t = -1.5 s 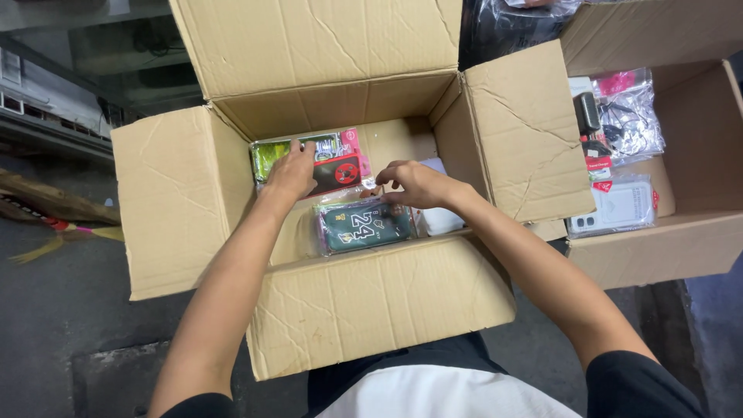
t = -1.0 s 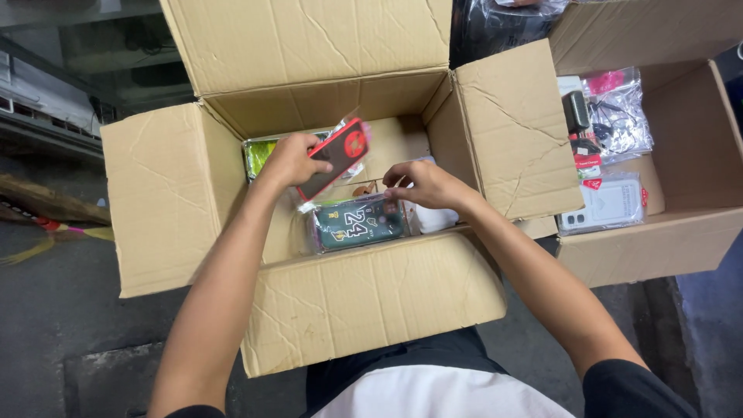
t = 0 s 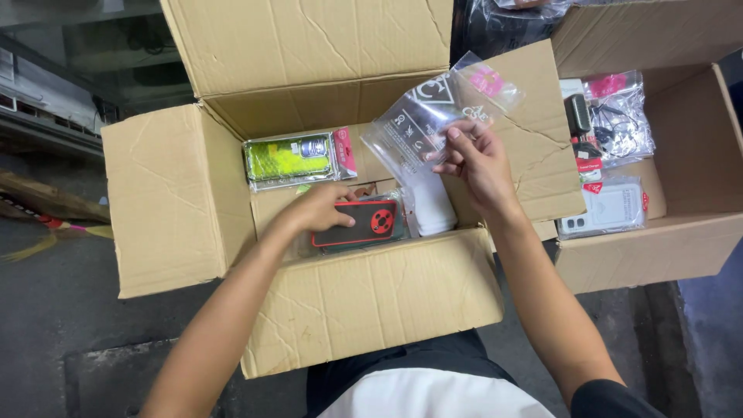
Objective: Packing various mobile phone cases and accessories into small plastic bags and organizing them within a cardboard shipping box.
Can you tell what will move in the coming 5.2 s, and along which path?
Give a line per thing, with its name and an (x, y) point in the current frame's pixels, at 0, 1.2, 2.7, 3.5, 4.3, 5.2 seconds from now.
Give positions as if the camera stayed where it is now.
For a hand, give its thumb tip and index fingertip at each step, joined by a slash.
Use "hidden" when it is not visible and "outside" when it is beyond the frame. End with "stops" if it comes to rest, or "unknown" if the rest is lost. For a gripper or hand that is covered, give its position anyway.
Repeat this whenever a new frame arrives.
clear bag with white print and pink tab: (435, 118) (448, 123) (392, 169) (395, 163) (397, 169) (394, 194)
left hand: (350, 225)/(354, 202) (395, 177)/(389, 175) (353, 171)/(361, 173) (385, 178)/(375, 164) (372, 174)/(366, 174) (354, 221)/(376, 184)
right hand: (455, 131)/(446, 134) (443, 163)/(440, 157) (398, 205)/(416, 134) (407, 203)/(402, 142) (419, 210)/(408, 132) (435, 217)/(403, 152)

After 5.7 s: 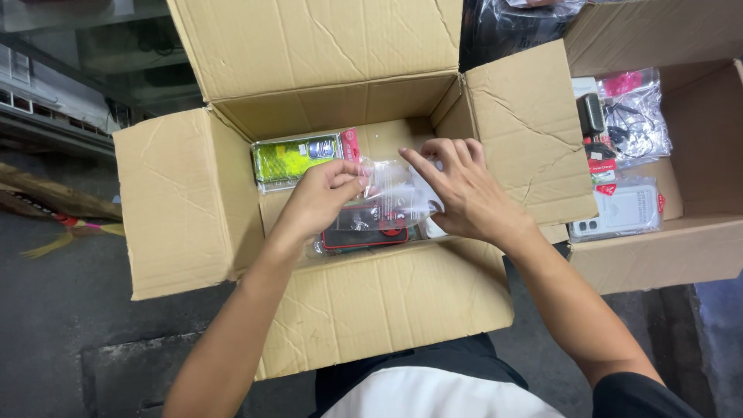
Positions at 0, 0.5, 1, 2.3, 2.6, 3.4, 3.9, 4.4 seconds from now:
red-edged translucent phone case: (363, 231) (363, 231) (363, 231) (363, 212) (350, 185) (371, 227) (386, 216) (386, 216)
clear bag with white print and pink tab: (395, 195) (399, 189) (400, 176) (419, 168) (416, 161) (468, 114) (457, 122) (450, 119)
white foam insert: (430, 203) (430, 203) (430, 203) (430, 203) (430, 203) (430, 203) (440, 184) (443, 178)
left hand: (363, 179)/(369, 177) (366, 160)/(376, 169) (335, 145)/(343, 151) (338, 211)/(338, 207) (331, 202)/(329, 187) (359, 232)/(372, 220) (415, 170)/(406, 163) (425, 164)/(407, 156)
right hand: (435, 214)/(404, 150) (420, 216)/(409, 139) (424, 197)/(412, 139) (443, 194)/(432, 131) (442, 193)/(432, 128) (451, 161)/(479, 100) (444, 169)/(466, 117) (445, 175)/(460, 121)

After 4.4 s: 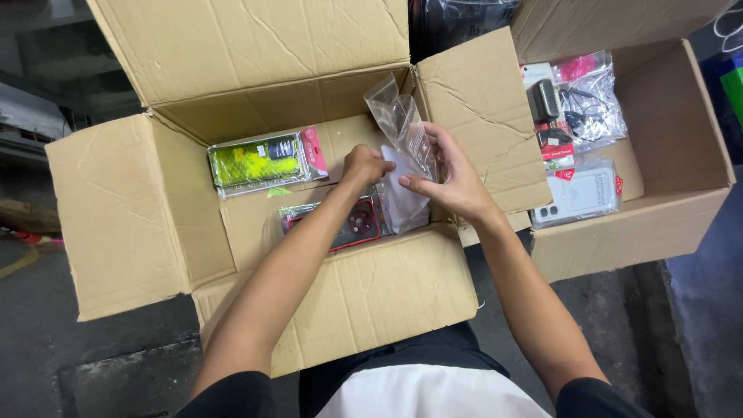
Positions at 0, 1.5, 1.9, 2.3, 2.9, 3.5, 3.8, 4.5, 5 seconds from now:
red-edged translucent phone case: (347, 226) (332, 232) (329, 233) (306, 196) (286, 206) (168, 152) (168, 165) (195, 181) (241, 185)
clear bag with white print and pink tab: (403, 125) (387, 153) (388, 152) (388, 195) (364, 198) (354, 184) (353, 184) (350, 176) (358, 193)
white foam insert: (401, 186) (329, 233) (324, 235) (291, 202) (261, 216) (132, 164) (131, 178) (136, 202) (184, 206)
left hand: (393, 167)/(374, 159) (343, 212)/(340, 202) (343, 221)/(340, 209) (321, 177)/(318, 167) (301, 179)/(293, 155) (164, 149)/(114, 132) (188, 155)/(119, 121) (224, 171)/(163, 141) (260, 176)/(213, 148)
right hand: (403, 183)/(415, 127) (396, 196)/(399, 140) (396, 194)/(400, 139) (384, 215)/(366, 164) (367, 234)/(351, 161) (369, 220)/(359, 147) (359, 222)/(355, 145) (352, 215)/(354, 140) (337, 228)/(342, 149)

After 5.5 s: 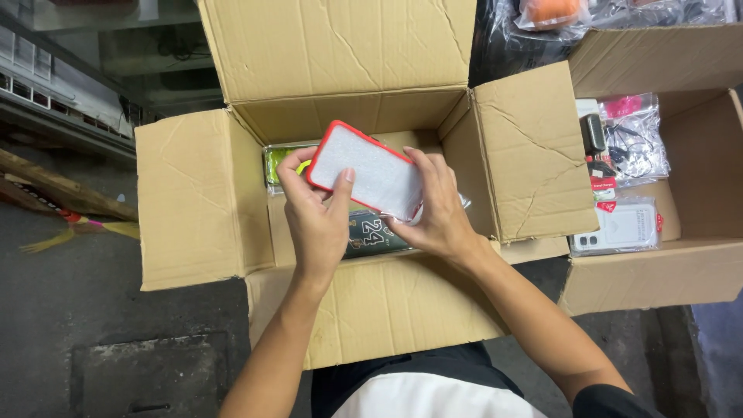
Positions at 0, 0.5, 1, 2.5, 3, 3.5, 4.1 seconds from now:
red-edged translucent phone case: (369, 171) (399, 141) (396, 148) (392, 210) (396, 214) (403, 246) (401, 248)
clear bag with white print and pink tab: (416, 200) (418, 188) (407, 198) (392, 206) (396, 213) (404, 257) (402, 259)
white foam insert: (369, 171) (399, 140) (396, 147) (392, 211) (396, 215) (403, 246) (401, 248)
left hand: (347, 170)/(314, 150) (382, 183)/(364, 169) (367, 176)/(365, 174) (348, 161)/(350, 152) (375, 182)/(382, 168) (361, 196)/(376, 184) (370, 231)/(380, 199)
right hand: (387, 217)/(407, 148) (393, 192)/(446, 130) (377, 214)/(438, 136) (408, 179)/(409, 164) (414, 174)/(410, 159) (416, 182)/(408, 177) (411, 203)/(411, 189)

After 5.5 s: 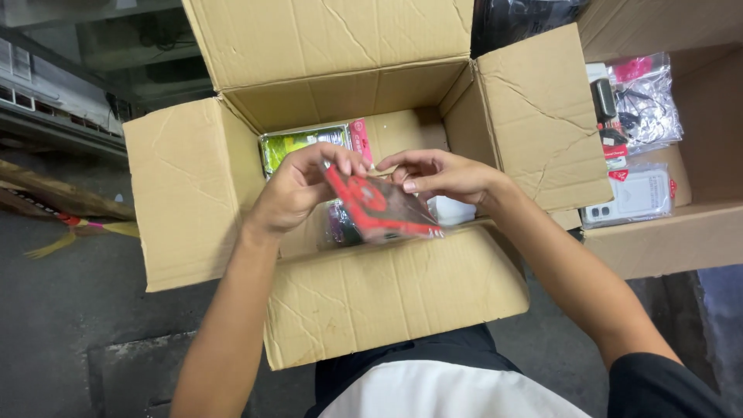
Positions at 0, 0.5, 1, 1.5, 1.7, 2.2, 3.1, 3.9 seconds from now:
yellow-green phone case with black rim: (304, 149) (304, 149) (304, 149) (308, 154) (310, 154) (330, 159) (490, 133) (515, 109)
white foam insert: (452, 206) (452, 206) (452, 206) (452, 206) (452, 206) (452, 206) (452, 206) (448, 166)
left hand: (348, 187)/(344, 172) (316, 195)/(346, 187) (304, 157)/(311, 146) (320, 160)/(327, 132) (318, 159)/(325, 134) (331, 165)/(336, 150) (395, 129)/(387, 134) (420, 151)/(412, 133)
right hand: (407, 187)/(382, 171) (406, 188)/(408, 183) (404, 205)/(412, 191) (403, 206)/(406, 188) (404, 200)/(406, 182) (397, 191)/(401, 177) (470, 149)/(470, 143) (480, 138)/(479, 126)

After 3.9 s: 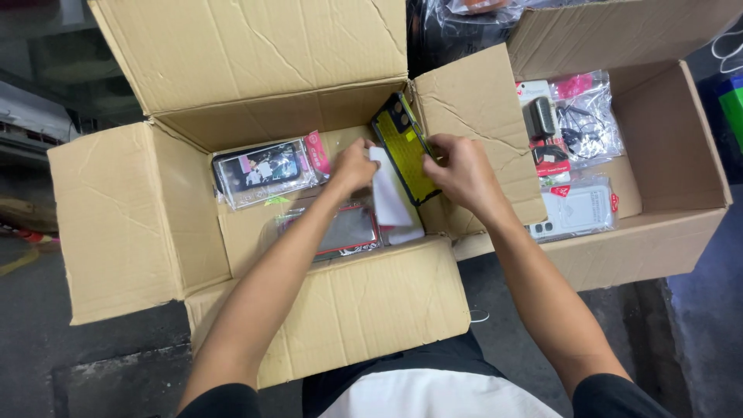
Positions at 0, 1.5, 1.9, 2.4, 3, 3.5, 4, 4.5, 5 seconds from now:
yellow-green phone case with black rim: (407, 149) (269, 177) (271, 174) (301, 148) (295, 178) (302, 197) (347, 192) (350, 194) (354, 189)
white foam insert: (389, 188) (247, 182) (251, 178) (290, 151) (284, 183) (293, 203) (344, 195) stops
left hand: (379, 165)/(371, 148) (288, 152)/(277, 115) (293, 150)/(275, 114) (329, 196)/(330, 172) (310, 168)/(309, 152) (326, 159)/(310, 138) (287, 196)/(286, 163) (283, 192)/(288, 165) (295, 179)/(302, 170)
right hand: (426, 156)/(426, 144) (341, 184)/(332, 154) (328, 204)/(332, 151) (344, 178)/(349, 136) (341, 190)/(336, 168) (342, 209)/(337, 187) (369, 207)/(371, 184) (371, 210)/(371, 186) (375, 205)/(374, 180)

